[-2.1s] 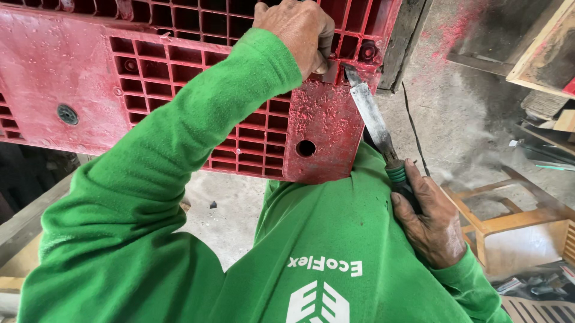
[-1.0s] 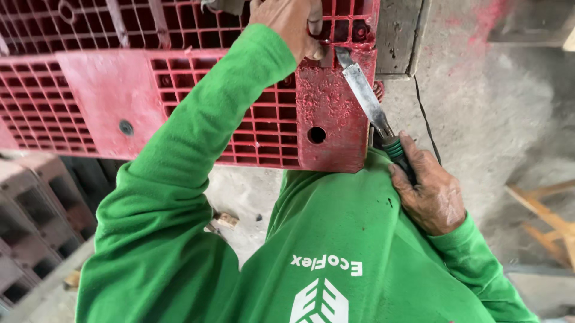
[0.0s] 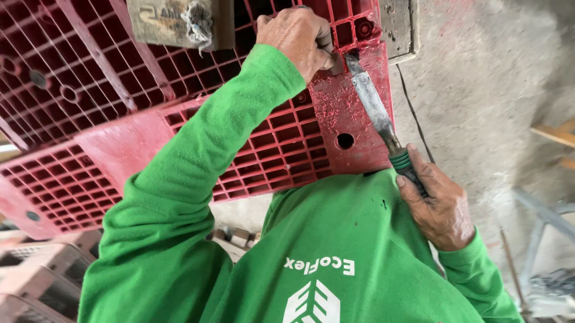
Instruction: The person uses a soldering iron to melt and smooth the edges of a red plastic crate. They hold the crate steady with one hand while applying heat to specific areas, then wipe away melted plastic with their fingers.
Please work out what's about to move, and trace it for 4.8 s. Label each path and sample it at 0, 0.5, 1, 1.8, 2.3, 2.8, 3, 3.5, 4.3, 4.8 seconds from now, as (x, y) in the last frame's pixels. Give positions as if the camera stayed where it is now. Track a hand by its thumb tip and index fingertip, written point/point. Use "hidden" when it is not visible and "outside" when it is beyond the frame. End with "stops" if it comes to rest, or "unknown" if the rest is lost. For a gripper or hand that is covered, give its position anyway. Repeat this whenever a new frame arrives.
soldering iron with green handle: (386, 131) (380, 138) (377, 139) (379, 143) (393, 132) (394, 130) (396, 134) (392, 137) (390, 135) (394, 140)
right hand: (400, 182)/(412, 148) (390, 192)/(404, 159) (383, 190)/(398, 155) (386, 195)/(402, 159) (412, 182)/(420, 145) (413, 179)/(421, 143) (415, 186)/(422, 151) (407, 188)/(418, 149) (406, 186)/(417, 149) (411, 191)/(422, 152)

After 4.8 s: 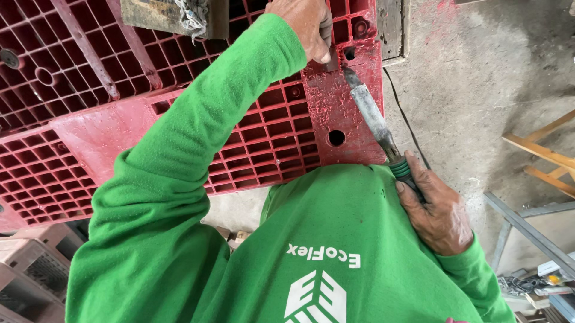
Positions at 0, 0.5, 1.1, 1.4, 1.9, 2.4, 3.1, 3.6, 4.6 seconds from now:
soldering iron with green handle: (385, 138) (384, 135) (393, 134) (403, 133) (423, 110) (433, 85) (442, 89) (424, 104) (437, 102)
left hand: (323, 57)/(320, 44) (323, 58)/(320, 45) (324, 58)/(321, 46) (325, 57)/(322, 45) (322, 56)/(321, 45) (311, 38)/(310, 39) (318, 38)/(319, 51) (322, 58)/(324, 58) (326, 79)/(323, 74)
right hand: (399, 188)/(410, 151) (399, 184)/(409, 147) (410, 184)/(421, 151) (424, 176)/(428, 143) (466, 148)/(455, 108) (481, 114)/(466, 79) (491, 121)/(477, 85) (463, 143)/(458, 105) (473, 137)/(470, 102)

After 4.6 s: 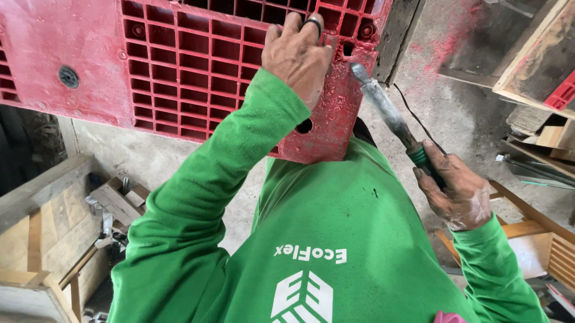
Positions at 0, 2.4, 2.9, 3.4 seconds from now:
soldering iron with green handle: (402, 131) (409, 130) (416, 122) (418, 131)
right hand: (418, 172)/(427, 141) (430, 173)/(437, 137) (438, 164)/(444, 126) (437, 173)/(445, 140)

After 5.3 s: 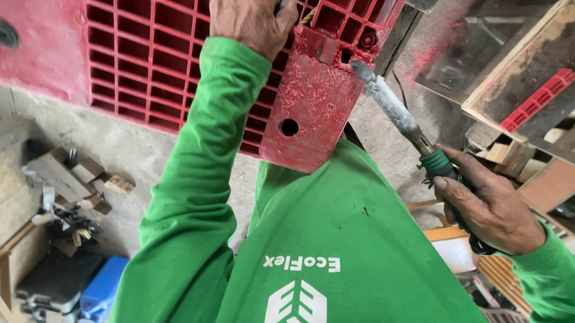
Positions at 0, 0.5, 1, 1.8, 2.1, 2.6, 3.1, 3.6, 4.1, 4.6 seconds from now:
soldering iron with green handle: (413, 134) (406, 139) (400, 136) (353, 153) (342, 153) (335, 146) (326, 155) (329, 134) (333, 149) (342, 149)
right hand: (441, 185)/(438, 153) (433, 187)/(436, 156) (422, 186)/(430, 148) (350, 219)/(373, 177) (329, 219)/(359, 181) (320, 211)/(353, 171) (315, 221)/(345, 179) (311, 194)/(344, 154) (332, 210)/(345, 181) (331, 206)/(357, 174)

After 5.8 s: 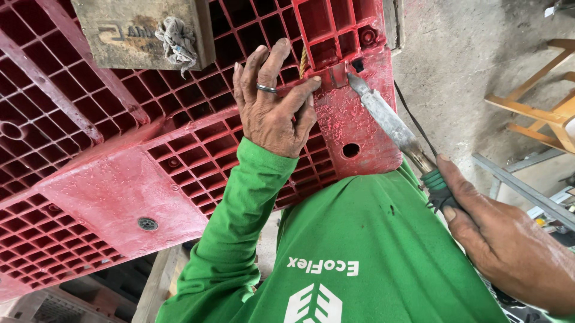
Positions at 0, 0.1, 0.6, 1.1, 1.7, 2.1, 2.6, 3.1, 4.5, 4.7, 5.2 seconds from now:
soldering iron with green handle: (412, 149) (413, 149) (422, 151) (443, 120) (445, 114) (443, 123) (449, 118) (460, 118) (448, 116) (443, 111) (430, 101)
left hand: (312, 102)/(316, 84) (311, 100)/(315, 82) (309, 104)/(316, 85) (307, 100)/(314, 85) (300, 101)/(311, 87) (298, 101)/(307, 90) (296, 101)/(308, 90) (294, 104)/(308, 90) (297, 100)/(309, 88) (288, 99)/(300, 81) (252, 100)/(245, 82)
right hand: (443, 212)/(444, 159) (443, 213)/(445, 157) (444, 210)/(447, 154) (481, 181)/(472, 126) (506, 165)/(487, 122) (488, 171)/(468, 120) (508, 167)/(476, 115) (505, 174)/(492, 119) (494, 165)/(479, 114) (496, 160)/(475, 115) (479, 160)/(434, 128)

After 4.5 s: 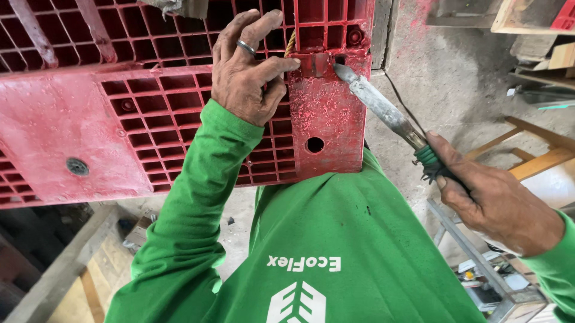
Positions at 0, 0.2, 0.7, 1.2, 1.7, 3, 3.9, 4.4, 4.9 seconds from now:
soldering iron with green handle: (410, 135) (407, 128) (397, 106) (395, 98) (386, 99) (349, 128) (405, 93) (376, 101) (374, 100)
left hand: (278, 77)/(293, 67) (269, 72)/(285, 55) (233, 61)/(231, 37) (250, 124)/(227, 115) (249, 122)/(224, 111) (263, 124)/(232, 103) (257, 103)/(230, 89) (254, 116)/(231, 104) (253, 113)/(232, 101)
right hand: (437, 188)/(435, 140) (440, 181)/(432, 139) (425, 172)/(395, 137) (432, 137)/(433, 101) (425, 126)/(421, 92) (373, 160)/(383, 126) (444, 134)/(439, 100) (420, 127)/(414, 95) (418, 130)/(411, 91)

